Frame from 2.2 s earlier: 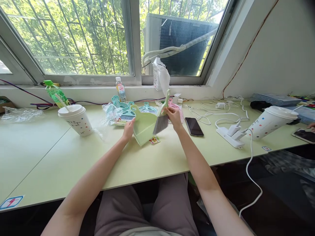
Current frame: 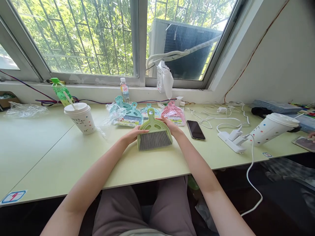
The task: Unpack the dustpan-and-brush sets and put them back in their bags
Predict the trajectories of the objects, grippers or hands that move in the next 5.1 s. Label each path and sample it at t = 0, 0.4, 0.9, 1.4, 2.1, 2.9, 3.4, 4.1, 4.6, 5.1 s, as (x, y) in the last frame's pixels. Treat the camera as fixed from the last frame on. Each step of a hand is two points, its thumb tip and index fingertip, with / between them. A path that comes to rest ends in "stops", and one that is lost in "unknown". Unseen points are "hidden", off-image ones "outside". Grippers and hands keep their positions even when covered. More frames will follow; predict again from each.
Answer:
green dustpan: (154, 134) (143, 121) (145, 123) (145, 123) (144, 122) (145, 122) (144, 120) (145, 120) (149, 117) (152, 116)
green hand brush: (154, 133) (145, 123) (147, 125) (146, 125) (145, 124) (145, 121) (144, 119) (144, 119) (149, 117) (152, 116)
printed label card of the green set: hidden (154, 139) (153, 140) (154, 141) (152, 140) (151, 129) (149, 127) (150, 126) (155, 122) (157, 120)
left hand: (150, 131)/(151, 128) (138, 120)/(139, 119) (137, 120)/(139, 120) (136, 121)/(138, 120) (136, 120)/(137, 120) (146, 127)/(142, 117) (145, 127)/(140, 116) (145, 126)/(140, 116) (133, 117)/(131, 113) (126, 122)/(133, 118)
right hand: (159, 116)/(155, 120) (151, 137)/(149, 133) (151, 134)/(150, 133) (151, 134)/(150, 131) (151, 135)/(150, 132) (151, 125)/(156, 123) (156, 123)/(159, 117) (150, 123)/(152, 121) (156, 123)/(158, 120) (159, 121)/(161, 118)

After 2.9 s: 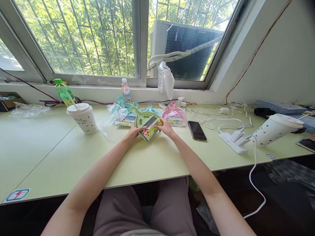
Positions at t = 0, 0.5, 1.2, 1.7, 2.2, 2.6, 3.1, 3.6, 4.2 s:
green dustpan: (146, 122) (145, 120) (146, 120) (150, 117) (153, 117) (163, 112) (158, 115) (155, 117) (151, 121)
green hand brush: (146, 121) (145, 119) (145, 119) (150, 117) (153, 116) (162, 112) (158, 114) (155, 117) (150, 120)
printed label card of the green set: (152, 129) (150, 127) (150, 126) (156, 122) (158, 121) (166, 116) (162, 119) (160, 120) (156, 124)
clear plastic bag of the green set: (114, 117) (114, 117) (114, 117) (114, 117) (114, 123) (127, 118) (126, 114) (127, 116) (133, 122)
left hand: (147, 127)/(143, 117) (146, 127)/(141, 116) (146, 126)/(141, 116) (134, 117)/(132, 113) (127, 122)/(134, 118) (135, 123)/(143, 123) (116, 122)/(116, 112) (138, 125)/(139, 126) (131, 128)/(132, 124)
right hand: (152, 125)/(157, 123) (156, 123)/(160, 118) (151, 124)/(153, 122) (157, 123)/(159, 120) (160, 122)/(162, 118) (167, 119)/(170, 116) (164, 120)/(166, 118) (162, 121)/(163, 119) (158, 123)/(160, 120)

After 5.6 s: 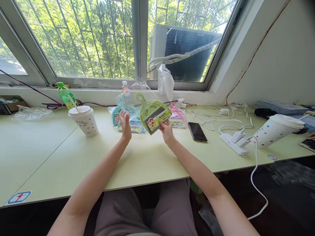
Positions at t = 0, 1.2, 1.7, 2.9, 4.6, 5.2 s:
green dustpan: (154, 115) (150, 117) (151, 118) (152, 117) (145, 119) (147, 124)
green hand brush: (153, 113) (149, 116) (151, 116) (152, 115) (145, 117) (147, 123)
printed label card of the green set: (158, 119) (154, 122) (156, 122) (157, 122) (148, 122) (148, 126)
clear plastic bag of the green set: (138, 104) (144, 113) (149, 115) (151, 117) (146, 121) (148, 125)
left hand: (127, 114)/(123, 109) (144, 121)/(145, 119) (149, 124)/(149, 122) (153, 128)/(151, 123) (139, 126)/(139, 122) (142, 126)/(142, 124)
right hand: (159, 120)/(162, 118) (155, 121)/(166, 111) (155, 122)/(168, 113) (157, 121)/(172, 116) (162, 121)/(159, 117) (162, 120)/(160, 120)

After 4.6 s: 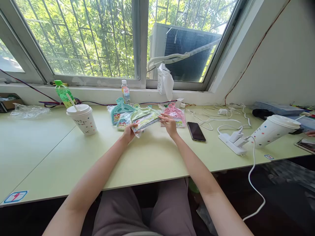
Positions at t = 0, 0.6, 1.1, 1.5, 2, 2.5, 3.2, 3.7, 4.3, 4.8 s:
green dustpan: (144, 118) (146, 123) (146, 119) (148, 118) (151, 115) (150, 115) (152, 119) (157, 123) (171, 117) (171, 117)
green hand brush: (144, 117) (146, 122) (146, 117) (148, 116) (151, 113) (150, 114) (152, 118) (157, 122) (172, 115) (171, 116)
printed label card of the green set: (147, 121) (147, 125) (149, 123) (149, 123) (153, 119) (152, 120) (152, 124) (157, 128) (171, 121) (171, 122)
clear plastic bag of the green set: (145, 120) (147, 124) (147, 120) (148, 119) (151, 117) (151, 117) (152, 121) (157, 124) (171, 118) (171, 119)
left hand: (138, 125)/(138, 122) (141, 126)/(141, 123) (146, 129)/(145, 124) (146, 128)/(143, 120) (146, 130)/(139, 115) (144, 122)/(137, 113) (142, 125)/(142, 124) (149, 129)/(146, 127) (150, 133)/(152, 128) (147, 134)/(151, 132)
right hand: (161, 120)/(158, 117) (161, 119)/(159, 119) (162, 119)/(161, 120) (161, 122)/(160, 116) (164, 120)/(162, 116) (163, 120)/(162, 115) (156, 128)/(158, 123) (163, 132)/(164, 128) (176, 125)/(181, 120) (178, 123)/(184, 118)

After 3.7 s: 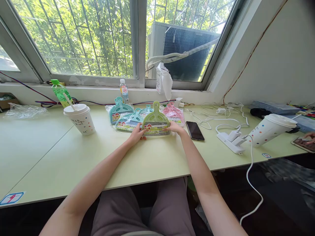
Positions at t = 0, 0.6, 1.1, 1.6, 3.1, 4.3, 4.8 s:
green dustpan: (156, 123) (170, 116) (170, 117) (169, 117) (174, 117) stops
green hand brush: (156, 121) (170, 115) (170, 116) (169, 116) (173, 116) stops
printed label card of the green set: (156, 128) (170, 120) (170, 122) (168, 122) (176, 122) stops
clear plastic bag of the green set: (156, 124) (170, 118) (170, 118) (169, 119) (176, 118) stops
teal dustpan: (129, 121) (129, 121) (129, 121) (129, 121) (138, 125) (146, 113) (150, 116)
teal hand brush: (130, 120) (130, 120) (130, 120) (130, 120) (138, 124) (146, 111) (150, 114)
printed label card of the teal set: (127, 127) (127, 127) (127, 127) (127, 127) (138, 130) (147, 122) (153, 122)
clear plastic bag of the teal set: (128, 123) (128, 123) (128, 123) (128, 123) (138, 126) (145, 116) (147, 117)
left hand: (148, 129)/(145, 126) (149, 133)/(151, 128) (146, 134)/(150, 132) (147, 131)/(148, 130) (126, 121)/(124, 123) (134, 121)/(130, 116) (138, 124)/(139, 122)
right hand: (162, 131)/(163, 127) (175, 124)/(180, 120) (177, 123)/(183, 117) (178, 123)/(180, 117) (149, 129)/(150, 125) (151, 125)/(151, 132) (155, 120)/(158, 119)

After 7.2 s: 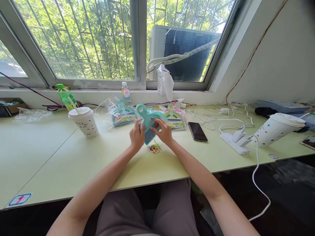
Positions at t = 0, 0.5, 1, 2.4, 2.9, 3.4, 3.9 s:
teal dustpan: (154, 121) (145, 121) (143, 139) (147, 140) (149, 139) (148, 142) (148, 133)
teal hand brush: (148, 125) (163, 125) (155, 132) (148, 142) (149, 137) (148, 140) (148, 133)
left hand: (142, 123)/(142, 120) (131, 119)/(133, 117) (142, 128)/(138, 134) (145, 129)/(142, 133) (147, 128)/(145, 128) (148, 129)/(149, 131) (145, 129)/(145, 128)
right hand: (152, 126)/(152, 121) (162, 118)/(164, 122) (153, 122)/(159, 127) (150, 134)/(153, 136) (152, 126)/(154, 121) (149, 131)/(150, 130) (157, 118)/(152, 123)

